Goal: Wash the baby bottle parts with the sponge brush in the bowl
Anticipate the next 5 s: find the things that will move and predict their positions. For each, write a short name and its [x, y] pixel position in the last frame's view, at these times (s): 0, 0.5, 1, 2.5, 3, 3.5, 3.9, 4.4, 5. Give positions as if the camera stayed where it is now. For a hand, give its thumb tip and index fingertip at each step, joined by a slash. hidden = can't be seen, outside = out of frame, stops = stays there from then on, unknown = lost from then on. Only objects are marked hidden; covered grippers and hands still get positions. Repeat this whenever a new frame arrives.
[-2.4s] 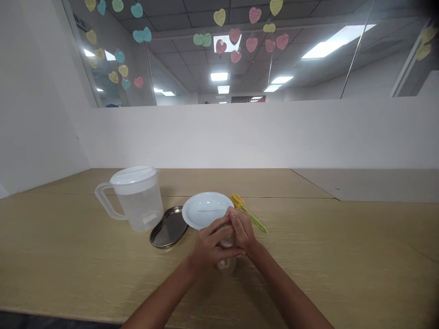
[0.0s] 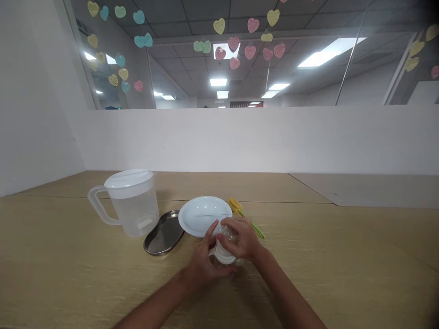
clear bottle cap: [228, 237] [229, 200] [223, 216] hidden hidden hidden hidden hidden hidden
white screw collar ring: [225, 253] [225, 248] [226, 246] hidden [229, 245] [228, 219] [221, 196] [205, 193] [214, 173]
clear silicone nipple: hidden [225, 238] [227, 237] hidden [229, 235] [231, 207] [223, 187] [219, 185] [215, 181]
left hand: [234, 271]/[216, 221] [233, 271]/[223, 230] [234, 271]/[220, 240] [238, 268]/[225, 231] [238, 266]/[223, 229] [236, 263]/[225, 232] [236, 265]/[226, 232] [204, 195]/[202, 187] [217, 177]/[216, 160]
right hand: [219, 234]/[222, 232] [232, 207]/[235, 197] [221, 220]/[221, 209] unknown

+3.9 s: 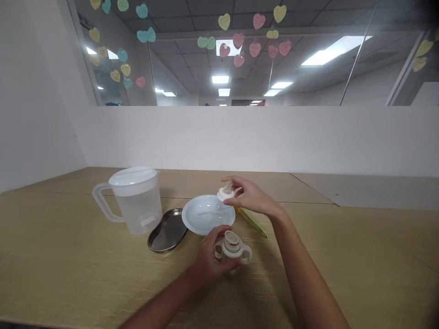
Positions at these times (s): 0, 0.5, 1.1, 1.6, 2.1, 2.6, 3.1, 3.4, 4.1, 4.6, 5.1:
white screw collar ring: [226, 195] [210, 192] [219, 172] [222, 174] [223, 171] [220, 170] [218, 172] [220, 170] [233, 180] [231, 181] [223, 176]
clear silicone nipple: [228, 186] [224, 184] [220, 180] [222, 181] [225, 178] [220, 176] [218, 177] [220, 175] [235, 182] [233, 184] [224, 182]
left hand: [241, 263]/[230, 231] [209, 193]/[207, 186] [222, 176]/[221, 159] [226, 179]/[226, 167] [226, 174]/[224, 167] [224, 172]/[216, 165] [220, 174]/[216, 168] [223, 171]/[219, 166] [242, 181]/[242, 171] [236, 181]/[237, 170] [229, 179]/[229, 170]
right hand: [226, 202]/[221, 184] [214, 200]/[208, 189] [223, 177]/[220, 172] [224, 179]/[224, 174] [228, 174]/[222, 161] [226, 176]/[219, 162] [219, 178]/[217, 165] [221, 175]/[220, 163] [240, 175]/[230, 171] [235, 179]/[227, 171] [226, 179]/[220, 169]

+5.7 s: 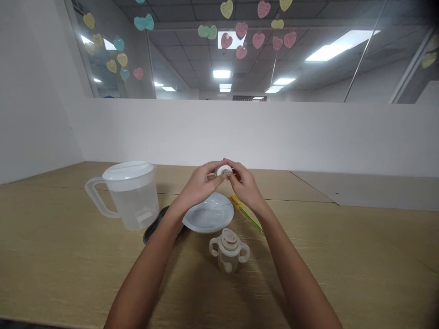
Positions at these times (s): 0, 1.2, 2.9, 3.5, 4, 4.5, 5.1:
white screw collar ring: [224, 171] [219, 174] [218, 215] hidden hidden [213, 218] [213, 218]
clear silicone nipple: [226, 175] [219, 179] [205, 213] hidden hidden hidden hidden
weighted straw with clear disc: [229, 238] [229, 238] [229, 238] [229, 238] [229, 235] [215, 199] [196, 196]
left hand: [227, 174]/[231, 164] [218, 180]/[227, 166] [200, 221]/[204, 209] [226, 224]/[226, 219] [227, 244]/[236, 230] [215, 199]/[224, 189] [196, 193]/[202, 187]
right hand: [227, 172]/[221, 161] [219, 176]/[219, 163] [224, 214]/[215, 212] unknown

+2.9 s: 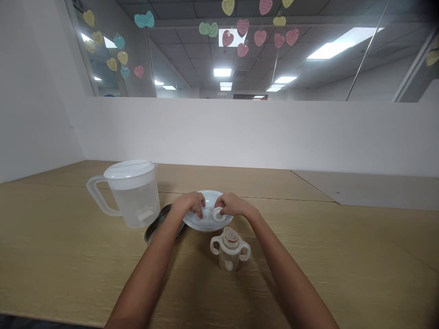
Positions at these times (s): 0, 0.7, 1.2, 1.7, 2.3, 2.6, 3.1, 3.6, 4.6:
weighted straw with clear disc: [231, 237] [231, 237] [229, 233] [216, 197] [196, 195] [199, 205] [201, 214] stops
left hand: [201, 220]/[205, 207] [227, 222]/[226, 218] [227, 242]/[236, 229] [216, 198]/[225, 188] [196, 192]/[202, 186] [202, 202]/[205, 193] [207, 214]/[206, 206] [208, 215]/[206, 206] [163, 162]/[160, 165]

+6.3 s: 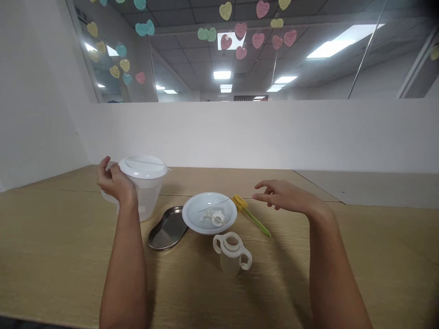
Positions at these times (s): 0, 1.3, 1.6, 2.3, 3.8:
translucent pitcher with white lid: [142, 186] [183, 179] [180, 179] [205, 195] [154, 172]
left hand: [117, 167]/[109, 158] [185, 156]/[192, 150] [191, 157]/[194, 150] [199, 159]/[203, 150] [118, 150]/[111, 144]

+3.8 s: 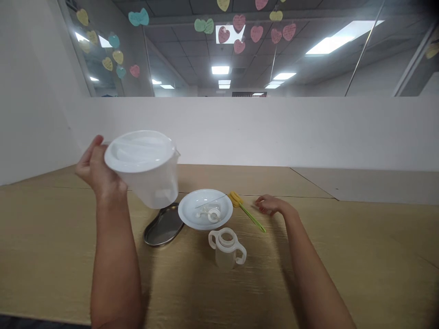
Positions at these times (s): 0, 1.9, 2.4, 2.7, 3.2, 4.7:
weighted straw with clear disc: [203, 213] [203, 213] [203, 213] hidden hidden [202, 173]
translucent pitcher with white lid: [147, 168] [135, 190] stops
yellow sponge brush with green handle: [247, 211] [247, 211] [247, 211] [249, 210] [256, 198] [228, 176]
left hand: [110, 146]/[102, 139] [117, 163]/[102, 173] [206, 191]/[208, 191] [209, 220]/[214, 215] [208, 215]/[210, 213] [205, 165]/[206, 174]
right hand: [258, 208]/[256, 206] [258, 209]/[256, 208] [244, 212]/[250, 216] [247, 216]/[250, 215] [260, 204]/[258, 205] [231, 181]/[231, 189]

